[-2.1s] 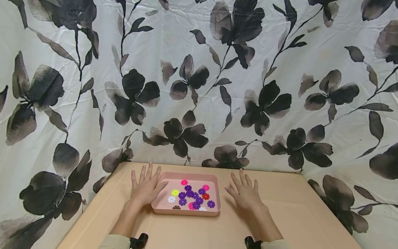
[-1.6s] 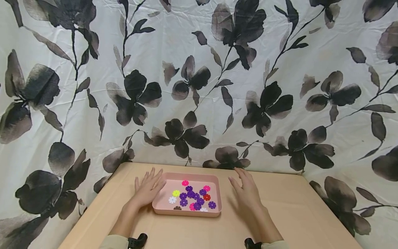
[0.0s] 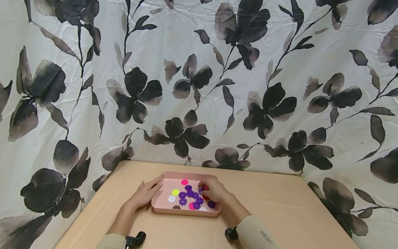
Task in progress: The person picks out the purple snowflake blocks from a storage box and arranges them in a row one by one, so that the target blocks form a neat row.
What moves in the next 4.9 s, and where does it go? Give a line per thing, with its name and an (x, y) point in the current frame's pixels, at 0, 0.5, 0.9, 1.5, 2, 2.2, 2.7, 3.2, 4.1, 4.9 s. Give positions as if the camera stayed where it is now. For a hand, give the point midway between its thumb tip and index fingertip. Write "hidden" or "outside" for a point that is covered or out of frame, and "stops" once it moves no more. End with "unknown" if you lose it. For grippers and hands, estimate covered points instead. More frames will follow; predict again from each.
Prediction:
purple snowflake block: (201, 190) (201, 190) (205, 187) (212, 182) (222, 181) (224, 184) (223, 192) (224, 194) hidden hidden
right hand: (198, 192) (199, 192) (201, 190) (212, 184) (222, 183) (223, 185) (223, 193) (224, 193) (210, 193) (205, 210)

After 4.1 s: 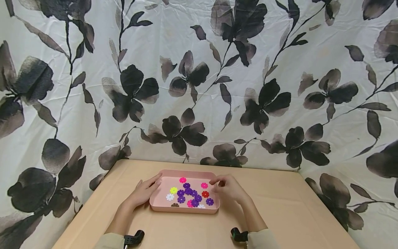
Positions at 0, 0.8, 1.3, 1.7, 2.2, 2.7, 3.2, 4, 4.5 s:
purple snowflake block: (210, 201) (209, 201) (206, 205) (206, 206) (208, 202) (210, 192) (217, 180) (230, 189) (229, 193)
right hand: (210, 188) (206, 204) (204, 208) (204, 210) (205, 205) (207, 191) (217, 180) (228, 190) (229, 194)

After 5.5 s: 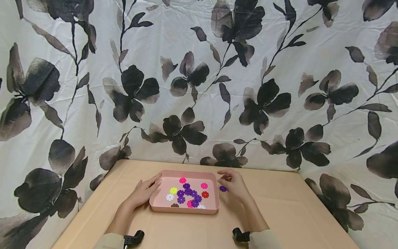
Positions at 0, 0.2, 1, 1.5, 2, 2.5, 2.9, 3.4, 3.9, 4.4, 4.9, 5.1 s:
purple snowflake block: (195, 203) (195, 203) (195, 203) (196, 197) (193, 197) (193, 198) (193, 197) (194, 195) (198, 187) (213, 178) (226, 177) (232, 178)
right hand: (217, 178) (210, 180) (194, 197) (195, 197) (192, 197) (191, 198) (190, 200) (191, 198) (196, 187) (212, 179) (226, 178) (231, 179)

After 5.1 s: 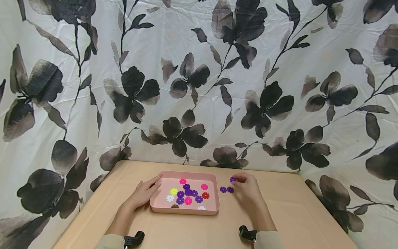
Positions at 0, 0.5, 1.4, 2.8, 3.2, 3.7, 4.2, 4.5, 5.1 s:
purple snowflake block: (232, 180) (237, 186) (236, 190) stops
purple snowflake block: (199, 199) (199, 199) (199, 199) (199, 199) (197, 199) (198, 199) (199, 199) (201, 195) (212, 183)
right hand: (231, 181) (236, 187) (235, 186) (199, 191) (195, 199) (196, 202) (196, 201) (198, 197) (210, 184)

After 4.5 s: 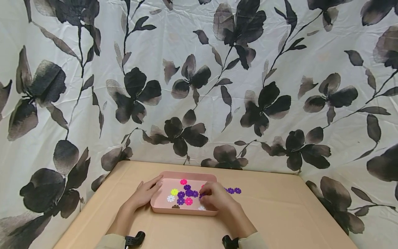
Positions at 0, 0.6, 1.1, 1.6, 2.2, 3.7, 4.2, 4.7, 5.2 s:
purple snowflake block: (201, 196) (213, 183) (224, 180) (235, 181) (243, 186) (245, 190) stops
right hand: (199, 197) (211, 184) (224, 181) (235, 181) (243, 188) (244, 186) (230, 177) (214, 180) (201, 185)

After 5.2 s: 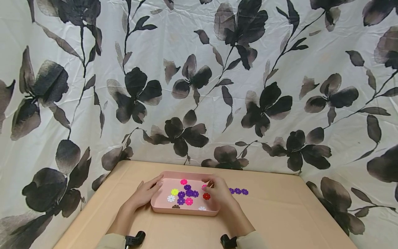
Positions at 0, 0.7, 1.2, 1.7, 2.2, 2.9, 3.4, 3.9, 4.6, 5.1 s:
purple snowflake block: (190, 193) (190, 193) (189, 192) (189, 192) (187, 192) (188, 191) (211, 183) (231, 180) (245, 179) (251, 185)
right hand: (200, 186) (190, 191) (185, 195) (185, 195) (183, 194) (186, 195) (210, 184) (229, 181) (244, 180) (250, 187)

